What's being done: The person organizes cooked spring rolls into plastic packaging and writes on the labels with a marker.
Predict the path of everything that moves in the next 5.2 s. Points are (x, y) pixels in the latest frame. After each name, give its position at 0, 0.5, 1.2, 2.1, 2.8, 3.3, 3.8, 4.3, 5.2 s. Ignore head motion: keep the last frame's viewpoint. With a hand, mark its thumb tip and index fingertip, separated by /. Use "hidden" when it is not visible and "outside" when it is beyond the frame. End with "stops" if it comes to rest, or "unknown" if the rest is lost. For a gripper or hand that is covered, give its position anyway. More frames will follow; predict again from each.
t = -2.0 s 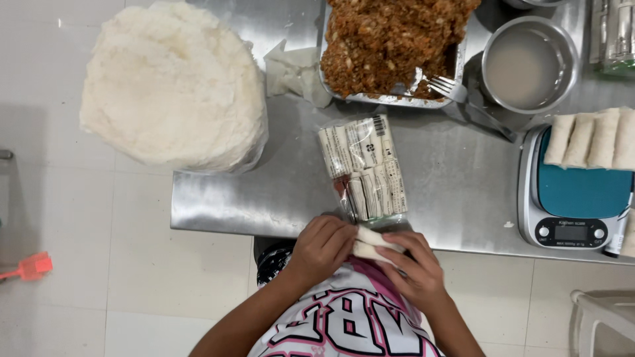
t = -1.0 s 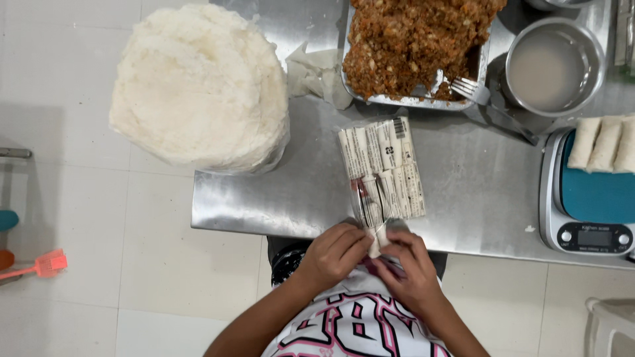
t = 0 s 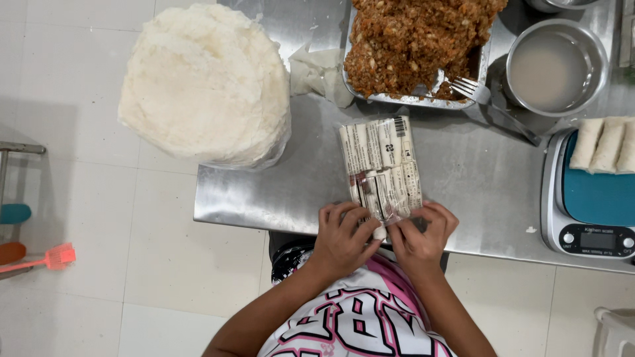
clear packet of spring rolls: (381, 171) (379, 168) (381, 169) (377, 163) (380, 168) (578, 210) outside outside outside
stack of empty printed plastic bags: hidden hidden hidden hidden hidden outside outside outside (539, 186)
left hand: (382, 240)/(379, 228) (378, 229)/(373, 225) (368, 230)/(367, 226) (360, 226)/(364, 230) (344, 228)/(337, 219) (338, 218)/(337, 212) (339, 214)/(339, 211) (345, 211)/(344, 202) (354, 191)/(361, 187)
right hand: (395, 218)/(399, 228) (389, 230)/(391, 228) (376, 226)/(396, 203) (366, 212)/(387, 186) (412, 253)/(397, 244) outside outside outside unknown

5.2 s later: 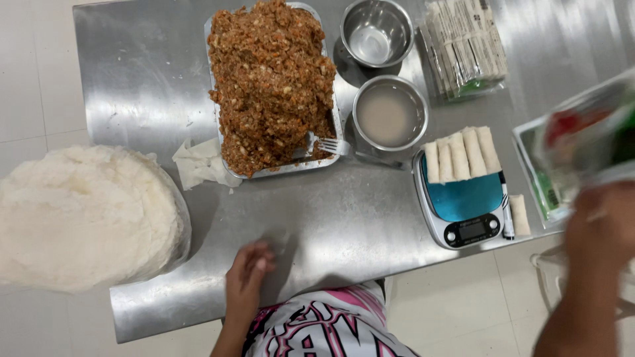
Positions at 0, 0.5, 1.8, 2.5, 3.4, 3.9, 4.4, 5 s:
stack of empty printed plastic bags: (415, 204) (328, 243) (320, 243) stops
black and white striped marker: (506, 208) (506, 208) (369, 332) (441, 245) (368, 284) (389, 266) (386, 267) (365, 275)
black marker cap: (502, 178) (502, 178) hidden (238, 213) (228, 209) stops
left hand: (261, 266)/(272, 254) (296, 246)/(301, 217) (347, 311)/(339, 305) (251, 232)/(233, 219) (291, 304)/(286, 269) stops

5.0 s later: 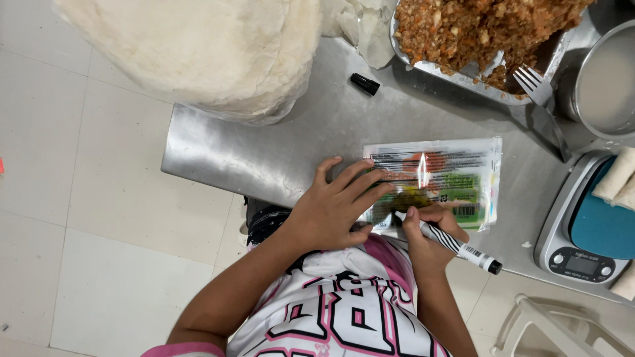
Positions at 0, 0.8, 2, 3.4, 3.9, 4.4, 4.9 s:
black and white striped marker: (446, 242) (496, 251) (529, 265) (480, 241) (478, 240) (456, 238) (518, 246)
left hand: (368, 231)/(394, 190) (370, 230)/(392, 189) (410, 215)/(411, 206) (412, 192)/(409, 184) stops
right hand: (412, 209)/(419, 224) (459, 216)/(465, 234) (504, 238)/(507, 248) (448, 208)/(452, 227) (448, 208)/(451, 227) (423, 206)/(427, 222) (483, 213)/(489, 233)

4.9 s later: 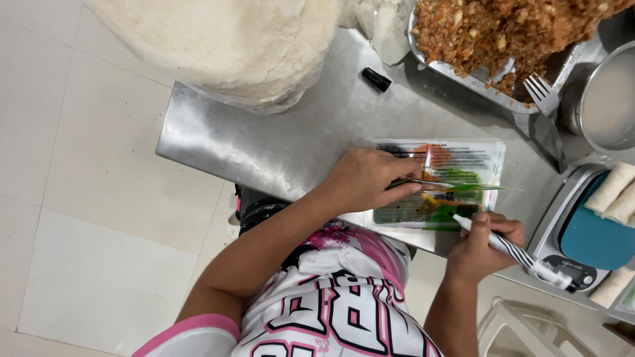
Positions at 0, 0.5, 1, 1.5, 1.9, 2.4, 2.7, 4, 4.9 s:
pair of empty printed plastic bags: (438, 175) (440, 174) (446, 168) (444, 175) (452, 174) (445, 138) (439, 143) outside hidden
black and white striped marker: (513, 252) (497, 251) (510, 251) (516, 274) (490, 256) (476, 250) (476, 251) (474, 250) (477, 257)
left hand: (416, 193)/(413, 184) (418, 191)/(415, 182) (419, 187)/(425, 193) (418, 212)/(407, 204) (415, 197)/(417, 199) (427, 191)/(443, 145) (399, 134)/(405, 102) outside unknown
right hand: (481, 217)/(485, 237) (466, 215)/(471, 234) (480, 220)/(484, 239) (494, 240)/(494, 256) (456, 236)/(457, 244) (439, 228)/(443, 239) (440, 227)/(444, 241) (446, 228)/(447, 240) (448, 230)/(447, 241)

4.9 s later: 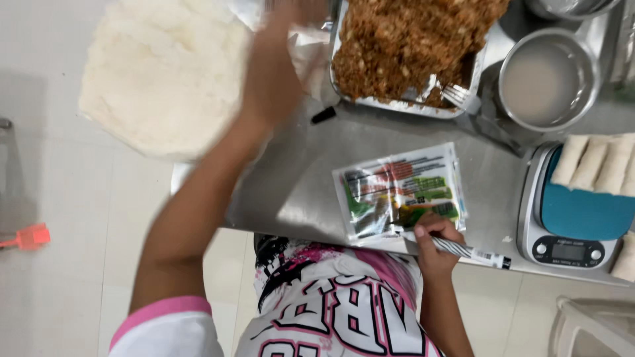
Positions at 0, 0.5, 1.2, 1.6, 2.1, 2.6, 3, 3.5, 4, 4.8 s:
empty printed plastic bag: (401, 193) (401, 193) (401, 193) (401, 193) (401, 193) (401, 193) (401, 193) (401, 193) (401, 193) (386, 176)
black and white striped marker: (453, 248) (434, 248) (447, 248) (454, 239) (451, 245) (431, 238) (479, 239) (482, 243) (489, 244) (503, 262)
right hand: (421, 229)/(424, 239) (394, 232)/(405, 240) (406, 227)/(414, 240) (419, 214)/(427, 228) (413, 218)/(419, 231) (397, 213)/(406, 228) (444, 212)/(454, 230) (446, 217)/(454, 233) (455, 217)/(463, 234) (476, 232)/(475, 246)

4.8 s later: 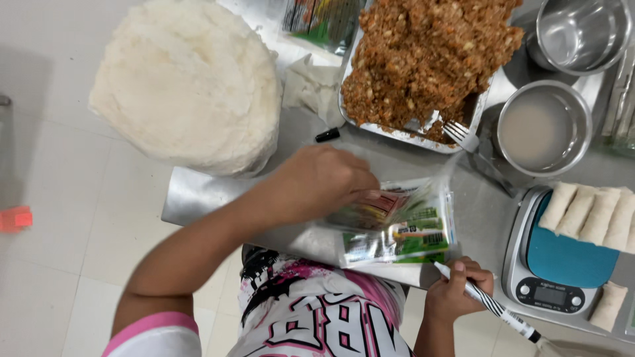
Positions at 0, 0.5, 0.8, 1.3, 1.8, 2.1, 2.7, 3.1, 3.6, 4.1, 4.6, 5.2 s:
empty printed plastic bag: (382, 206) (347, 229) (388, 28) outside (310, 6) (310, 6) (310, 6) hidden hidden hidden hidden hidden
empty printed plastic bag: hidden (361, 209) (361, 209) (361, 209) (363, 198) (366, 197) (395, 224) stops
black and white striped marker: (487, 301) (485, 302) (484, 299) (481, 296) (481, 299) (476, 295) (493, 311) (465, 285) (436, 282) (424, 280) (454, 273) (456, 276)
left hand: (368, 194)/(370, 201) (363, 198)/(365, 201) (316, 22)/(345, 20) outside (401, 253)/(398, 215) (396, 237)/(393, 234) (372, 201)/(370, 193) (364, 217)/(373, 216) (371, 218)/(369, 208) (370, 215)/(369, 205) stops
right hand: (463, 268)/(462, 282) (460, 268)/(459, 282) (459, 266)/(459, 281) (456, 265)/(457, 278) (457, 268)/(456, 280) (453, 268)/(452, 282) (474, 279)/(475, 295) (424, 257)/(430, 270) (406, 255)/(410, 269) (394, 252)/(400, 266) (423, 246)/(428, 264) (425, 247)/(431, 266)

